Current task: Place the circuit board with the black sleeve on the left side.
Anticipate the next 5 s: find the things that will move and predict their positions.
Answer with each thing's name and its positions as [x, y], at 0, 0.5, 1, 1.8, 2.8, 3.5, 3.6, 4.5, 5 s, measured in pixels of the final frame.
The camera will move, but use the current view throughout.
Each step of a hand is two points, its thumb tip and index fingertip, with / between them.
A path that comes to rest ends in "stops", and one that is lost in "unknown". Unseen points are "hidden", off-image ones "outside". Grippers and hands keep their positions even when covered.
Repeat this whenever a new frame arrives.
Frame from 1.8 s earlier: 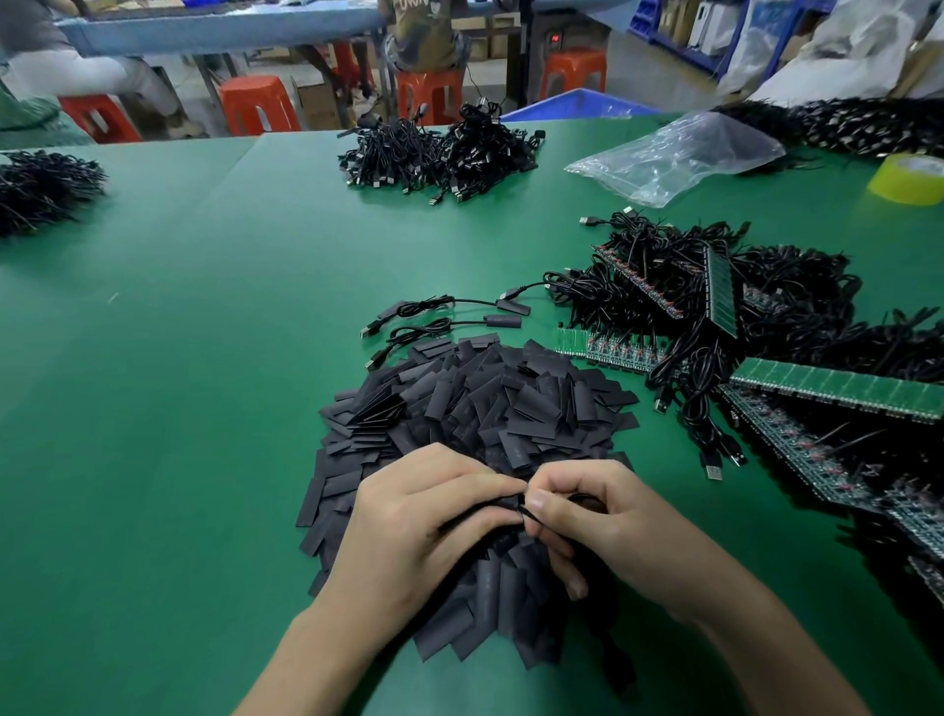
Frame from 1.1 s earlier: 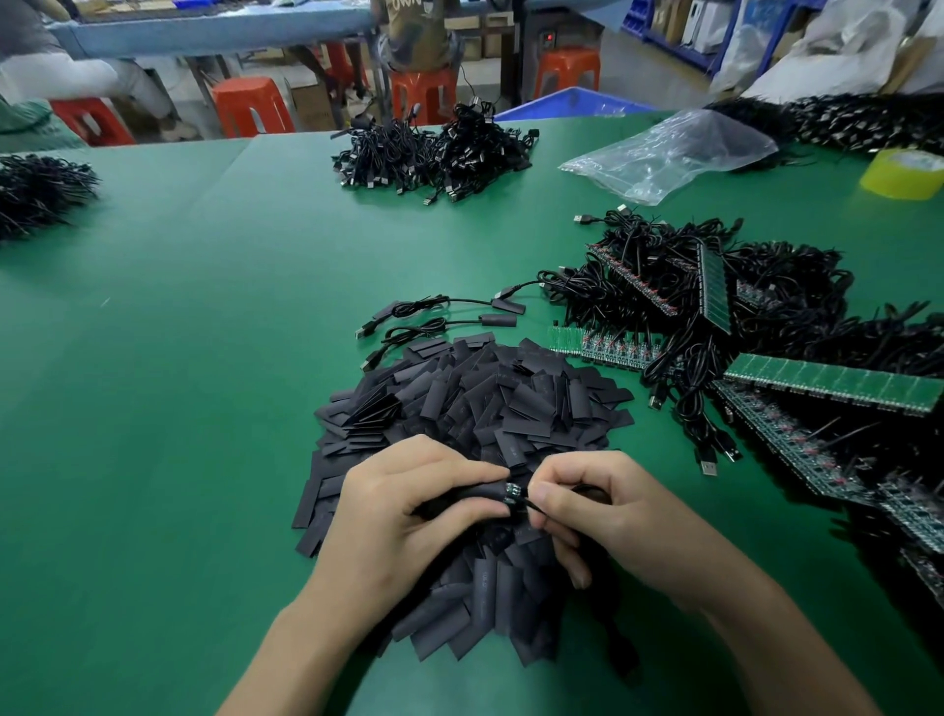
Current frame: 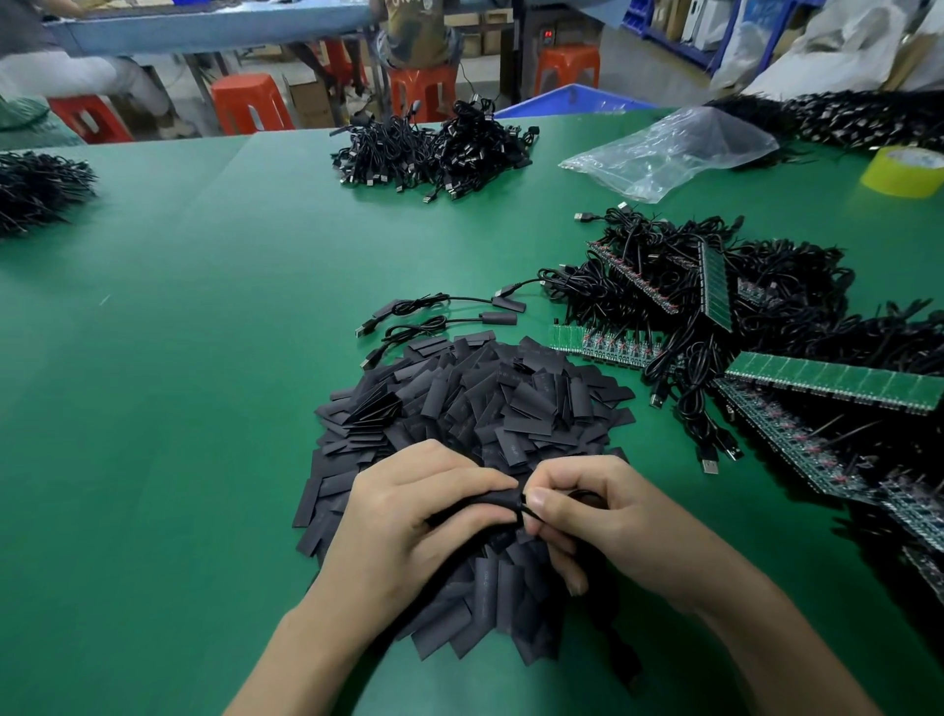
small circuit board with black USB cable: [521, 503] [519, 472] [518, 466] [505, 482] [505, 478] [501, 488] [502, 489] [525, 454] [522, 452]
black sleeve: [493, 500] [496, 451] [497, 445] [490, 453] [493, 467] [491, 482] [492, 483] [497, 439] [496, 432]
left hand: [508, 499]/[506, 475] [493, 469]/[468, 428] [508, 474]/[474, 423] [489, 477]/[475, 426] [491, 471]/[496, 452] [487, 489]/[493, 488] [488, 488]/[492, 489] [471, 452]/[467, 410] [490, 456]/[469, 396]
right hand: [524, 493]/[537, 533] [529, 469]/[524, 511] [526, 463]/[525, 503] [504, 489]/[518, 513] [508, 482]/[519, 507] [505, 499]/[518, 514] [505, 500]/[518, 517] [526, 460]/[530, 496] [522, 456]/[521, 492]

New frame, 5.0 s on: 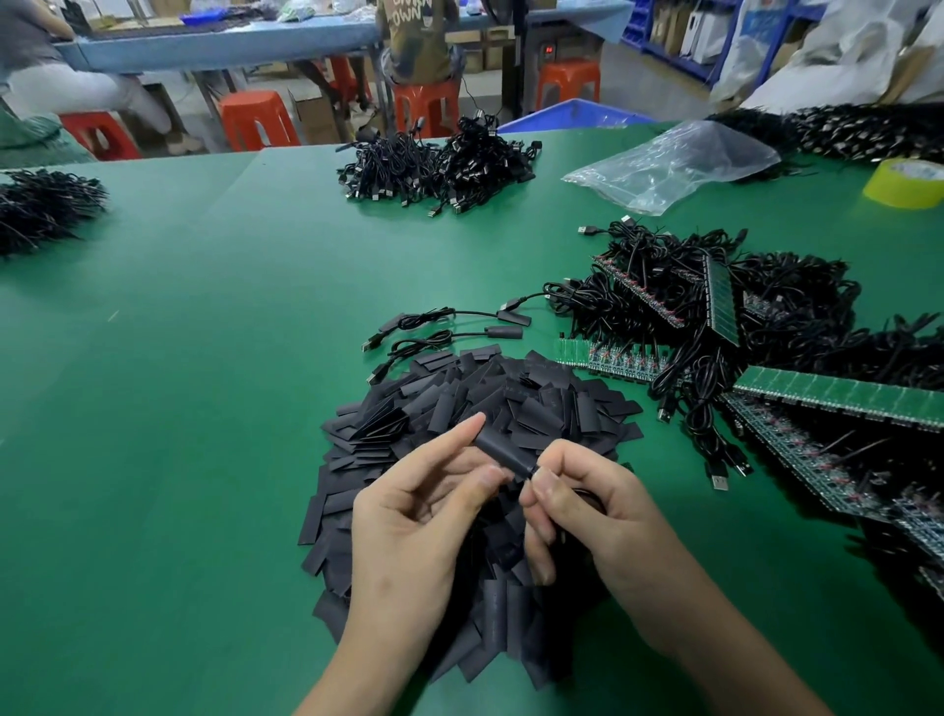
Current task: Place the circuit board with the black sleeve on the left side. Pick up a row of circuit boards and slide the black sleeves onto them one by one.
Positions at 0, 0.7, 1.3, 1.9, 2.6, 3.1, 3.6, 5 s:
small circuit board with black USB cable: [531, 471] [474, 389] [413, 318] stops
black sleeve: [504, 450] [482, 377] hidden hidden hidden hidden hidden hidden
row of green circuit boards with cables: [639, 291] [639, 291] [639, 291] [653, 288] [738, 52] [688, 230] [581, 615] [582, 528]
left hand: [499, 475]/[477, 414] [470, 397]/[475, 393] [553, 291]/[537, 286] [644, 274]/[642, 298] [731, 72]/[688, 111] unknown
right hand: [530, 474]/[530, 511] [612, 414]/[597, 400] [680, 404]/[616, 440] [657, 403]/[590, 423] [673, 404]/[609, 406] [709, 396]/[672, 394] [662, 393]/[563, 469] [618, 507]/[608, 463]

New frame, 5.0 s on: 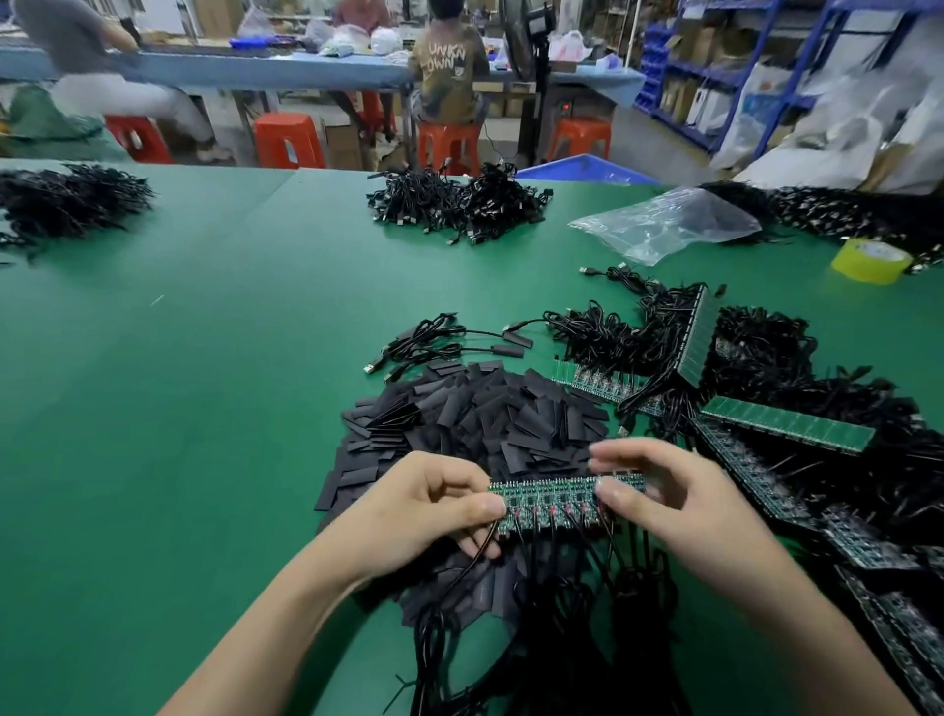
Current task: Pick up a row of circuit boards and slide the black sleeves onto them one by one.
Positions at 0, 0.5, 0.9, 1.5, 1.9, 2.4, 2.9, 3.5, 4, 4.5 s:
row of green circuit boards with cables: [561, 502] [531, 492] [532, 505] [561, 524] [536, 507] stops
small circuit board with black USB cable: hidden hidden hidden [480, 499] [512, 430] [570, 402] [538, 445] [524, 459] [519, 470] [514, 477]
black sleeve: hidden hidden hidden hidden hidden [448, 451] [491, 474] [478, 472] stops
left hand: [506, 502]/[497, 528] [500, 500]/[498, 505] [499, 506]/[493, 517] [483, 503]/[477, 508] [458, 442]/[455, 433] [460, 463]/[442, 435] [465, 470]/[480, 463] [482, 477]/[475, 457] stops
right hand: [590, 484]/[585, 456] [498, 487]/[513, 494] [507, 506]/[515, 514] [527, 517]/[517, 501] [515, 456]/[503, 492] [575, 405]/[592, 459] [527, 451]/[525, 483] [549, 452]/[527, 492] [539, 458]/[532, 511] [529, 468]/[533, 521]

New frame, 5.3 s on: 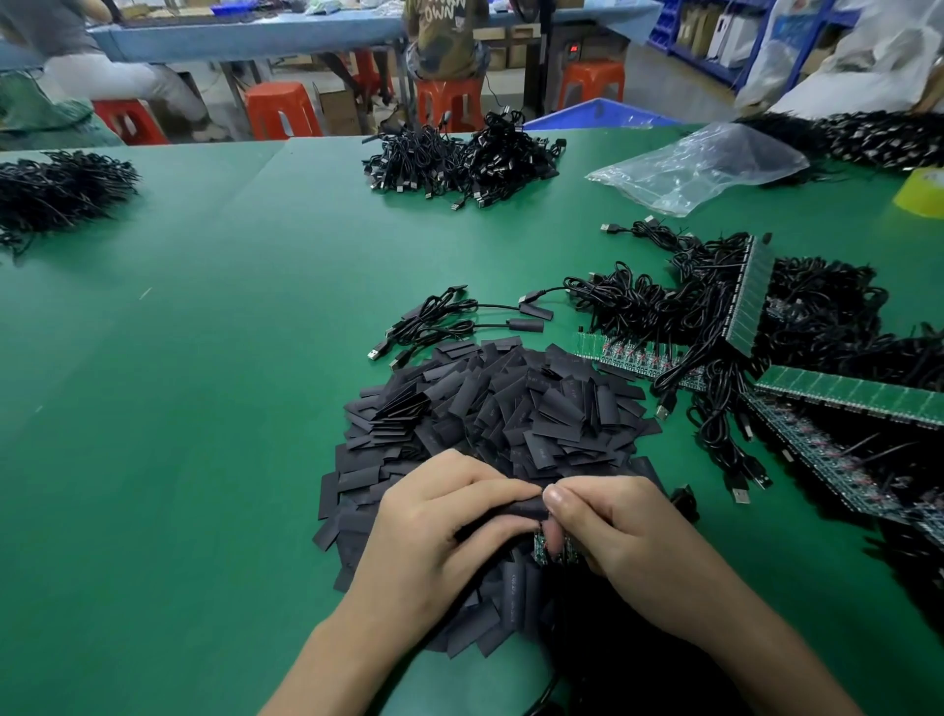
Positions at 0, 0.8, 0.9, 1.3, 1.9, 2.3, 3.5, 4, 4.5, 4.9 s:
small circuit board with black USB cable: [540, 505] [542, 494] [546, 495] [540, 498] [538, 500] [535, 501] [536, 497] [534, 474] [529, 480] [533, 486]
black sleeve: [519, 508] [515, 497] [517, 499] [516, 501] [519, 503] [516, 504] [518, 501] [524, 472] [517, 479] [519, 488]
left hand: [528, 505]/[527, 479] [518, 499]/[514, 473] [521, 502]/[517, 474] [522, 503]/[520, 476] [525, 505]/[517, 477] [521, 506]/[520, 480] [525, 509]/[522, 479] [498, 483]/[489, 460] [514, 483]/[502, 439] [514, 492]/[505, 465]
right hand: [547, 487]/[556, 549] [546, 499]/[563, 532] [549, 500]/[570, 535] [540, 506]/[551, 539] [542, 502]/[557, 529] [542, 504]/[554, 532] [549, 495]/[559, 510] [558, 472]/[555, 484] [544, 479]/[540, 488] [548, 485]/[548, 496]

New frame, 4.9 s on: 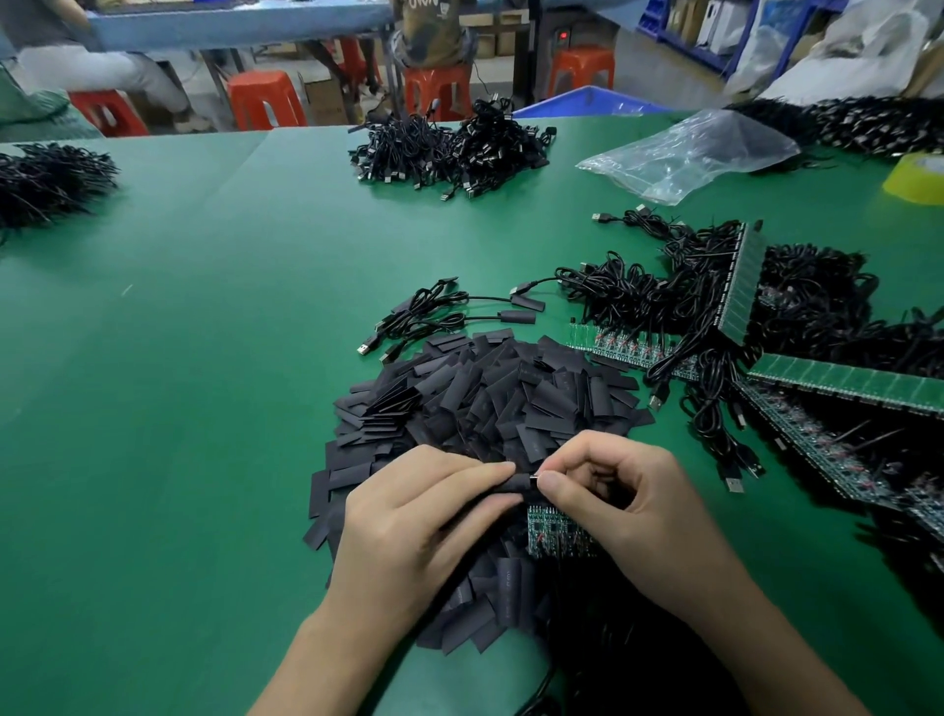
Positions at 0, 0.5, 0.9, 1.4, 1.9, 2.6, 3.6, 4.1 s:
small circuit board with black USB cable: [525, 481] [526, 483] [526, 487] [519, 455] [513, 447] [473, 427] [531, 288] [507, 300]
black sleeve: [512, 483] [514, 484] [519, 489] [511, 452] [510, 445] [470, 424] [532, 287] [507, 300]
left hand: [506, 488]/[497, 460] [508, 490]/[499, 466] [511, 494]/[504, 467] [484, 464]/[471, 437] [516, 470]/[480, 423] [478, 459]/[454, 406] [503, 387]/[495, 364] [421, 307]/[412, 287]
right hand: [541, 480]/[541, 491] [542, 482]/[541, 490] [539, 485]/[538, 497] [549, 465]/[544, 472] [540, 469]/[536, 479] [537, 491]/[536, 493] [674, 380]/[609, 394] [712, 388]/[633, 399]

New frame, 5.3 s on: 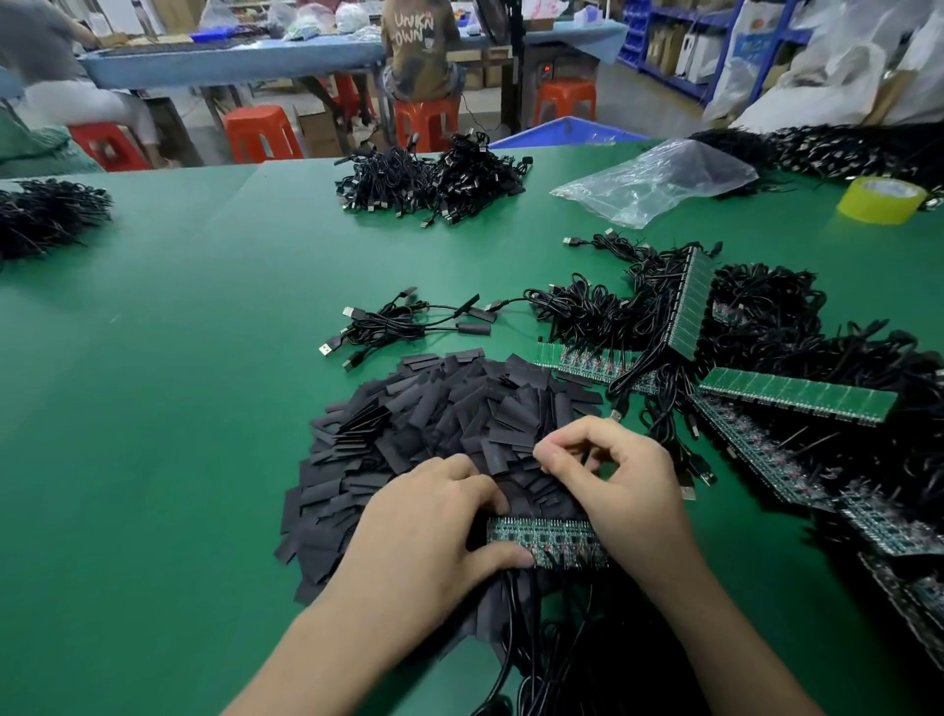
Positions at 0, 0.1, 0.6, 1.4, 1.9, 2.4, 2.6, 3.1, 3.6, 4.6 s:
row of green circuit boards with cables: [552, 542] [548, 542] [549, 529] [544, 542] [531, 544] stops
small circuit board with black USB cable: hidden hidden hidden [468, 478] [622, 376] [540, 423] [515, 438] [512, 450] [493, 476] [494, 503]
black sleeve: hidden hidden hidden hidden [472, 459] [472, 440] [489, 477] [465, 476] [458, 473] [471, 506]
left hand: [546, 553]/[511, 495] [540, 557]/[505, 508] [517, 533]/[505, 506] [480, 496]/[474, 478] [522, 461]/[490, 442] [454, 443]/[466, 436] [473, 481]/[485, 470] [468, 486]/[465, 458] [462, 484]/[462, 459] [479, 509]/[483, 479]
right hand: [539, 452]/[541, 454] [529, 464]/[539, 465] [513, 521]/[521, 524] [505, 518]/[496, 498] [621, 392]/[610, 436] [547, 438]/[541, 485] [506, 469]/[505, 481] [531, 448]/[528, 497] [504, 471]/[532, 522] [495, 490]/[497, 534]

